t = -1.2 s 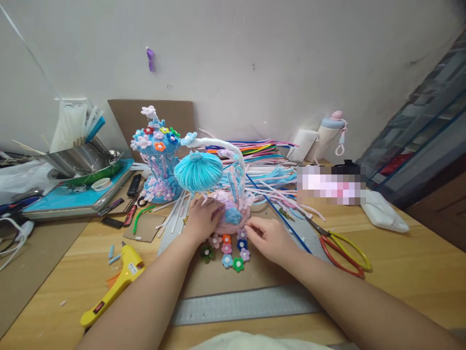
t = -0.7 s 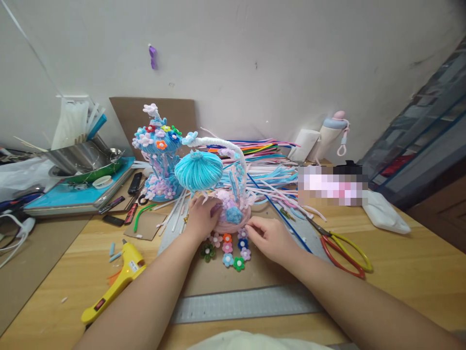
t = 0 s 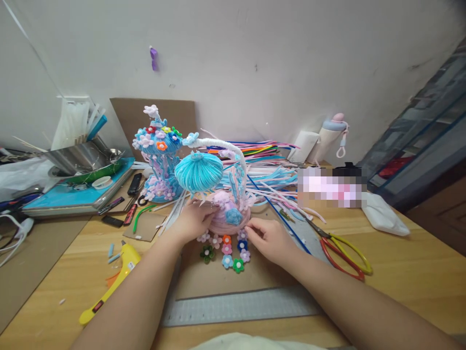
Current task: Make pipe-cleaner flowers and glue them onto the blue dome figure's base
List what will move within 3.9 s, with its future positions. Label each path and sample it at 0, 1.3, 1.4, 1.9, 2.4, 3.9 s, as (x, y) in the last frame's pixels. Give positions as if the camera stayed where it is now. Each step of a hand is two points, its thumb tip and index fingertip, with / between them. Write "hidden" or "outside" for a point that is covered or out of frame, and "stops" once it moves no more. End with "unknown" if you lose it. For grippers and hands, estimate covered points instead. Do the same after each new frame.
right hand: (248, 229)/(247, 237) (256, 228)/(246, 219) stops

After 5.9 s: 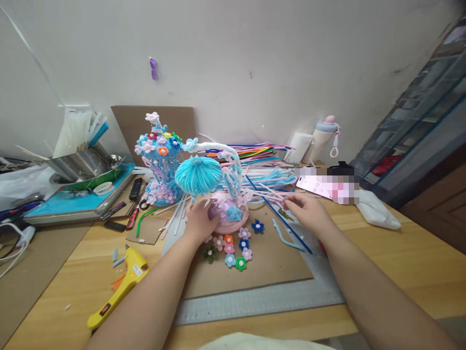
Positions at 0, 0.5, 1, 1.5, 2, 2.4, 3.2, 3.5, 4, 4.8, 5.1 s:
yellow hot glue gun: (128, 276) (128, 276) (128, 276) (128, 276) (128, 276) (128, 276) (147, 272) (224, 233) (258, 256) (261, 266) (261, 265)
lilac pipe-cleaner flower: (214, 210) (212, 212) (228, 302) (235, 321) (105, 285) (91, 290) (113, 308) (162, 266) (202, 238) (208, 249) (208, 249)
left hand: (218, 214)/(219, 204) (212, 210)/(212, 214) (218, 300)/(223, 303) (226, 318)/(235, 330) (111, 293)/(114, 294) (100, 296)/(91, 298) (127, 308)/(132, 310) (156, 272)/(162, 274) (203, 244)/(200, 246) (209, 259)/(204, 265) (208, 258)/(204, 262)
right hand: (286, 202)/(284, 206) (282, 205)/(280, 209) (259, 266)/(264, 275) outside outside outside (138, 296)/(133, 292) (211, 246)/(204, 249) (250, 266)/(242, 258) (259, 270)/(250, 286) (257, 270)/(252, 285)

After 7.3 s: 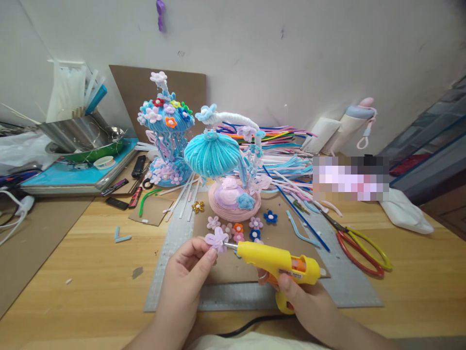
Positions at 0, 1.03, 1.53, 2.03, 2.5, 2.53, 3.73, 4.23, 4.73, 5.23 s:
yellow hot glue gun: (280, 264) (279, 259) (183, 260) (152, 254) (126, 249) stops
lilac pipe-cleaner flower: (217, 240) (214, 231) (40, 247) (131, 232) (219, 197) (219, 194) (226, 196) (226, 195) (227, 199) (223, 196)
left hand: (216, 250)/(211, 256) (216, 242)/(211, 250) (45, 266)/(32, 269) (126, 254)/(126, 249) (233, 197)/(230, 200) (233, 194)/(230, 198) (225, 198)/(231, 196) (226, 198)/(232, 193) (230, 201)/(232, 196) (226, 195)/(228, 191)
right hand: (275, 274)/(257, 273) (277, 265)/(261, 268) (177, 263)/(169, 278) (158, 258)/(150, 270) (267, 227)/(259, 234) (270, 222)/(262, 229) (278, 211)/(271, 216) (277, 212)/(270, 217) stops

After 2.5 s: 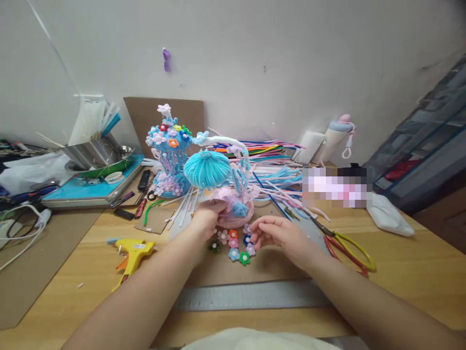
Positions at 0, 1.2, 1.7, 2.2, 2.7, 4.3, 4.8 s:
lilac pipe-cleaner flower: (216, 203) (223, 205) (223, 205) (224, 208) (221, 205) stops
left hand: (228, 203)/(226, 206) (222, 207)/(227, 205) (223, 206)/(228, 202) (227, 209)/(228, 205) (222, 204)/(224, 200) (212, 200)/(216, 198) (204, 205)/(209, 199)
right hand: (257, 226)/(251, 232) (266, 217)/(261, 222) (265, 218)/(260, 223) (264, 219)/(258, 224) (263, 219)/(258, 224) (265, 217)/(262, 214) (263, 186)/(251, 191)

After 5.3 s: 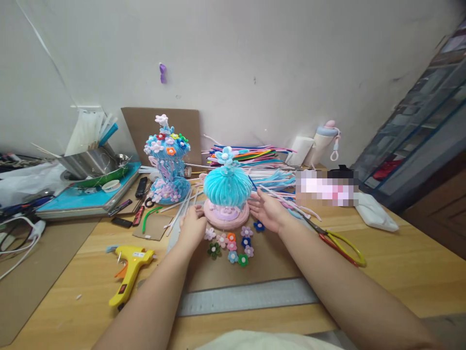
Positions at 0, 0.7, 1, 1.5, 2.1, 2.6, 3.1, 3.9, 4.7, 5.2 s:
dark blue pipe-cleaner flower: (259, 226) (259, 226) (259, 226) (259, 226) (259, 226) (259, 226) (249, 208) (239, 210) stops
short light blue pipe-cleaner scrap: (111, 249) (111, 249) (111, 249) (111, 249) (111, 249) (111, 249) (111, 249) (111, 249) (111, 249) (159, 254)
right hand: (256, 187)/(245, 193) (236, 220)/(228, 214) (239, 221)/(228, 214) (240, 220)/(231, 219) (266, 215)/(256, 212) (268, 213)/(267, 215) (250, 208)/(251, 209) (242, 208)/(243, 208) (240, 211)/(239, 209) (239, 215)/(239, 209)

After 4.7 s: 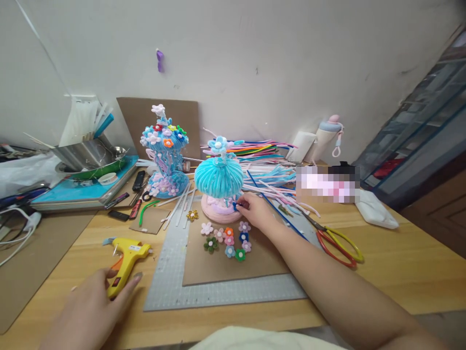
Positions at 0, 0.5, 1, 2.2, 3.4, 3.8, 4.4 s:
yellow hot glue gun: (130, 254) (132, 252) (159, 287) hidden hidden hidden hidden
dark blue pipe-cleaner flower: (237, 205) (237, 205) (235, 221) (208, 261) hidden hidden (197, 251)
short light blue pipe-cleaner scrap: (108, 241) (155, 247) (215, 254) hidden hidden (142, 244) (111, 258)
longer light blue pipe-cleaner scrap: hidden hidden (218, 249) hidden (60, 234) stops
right hand: (238, 207)/(237, 204) (237, 210)/(237, 205) (238, 221)/(236, 220) (209, 264)/(214, 255) (141, 268)/(145, 269) (133, 250)/(138, 252) (193, 253)/(193, 238)

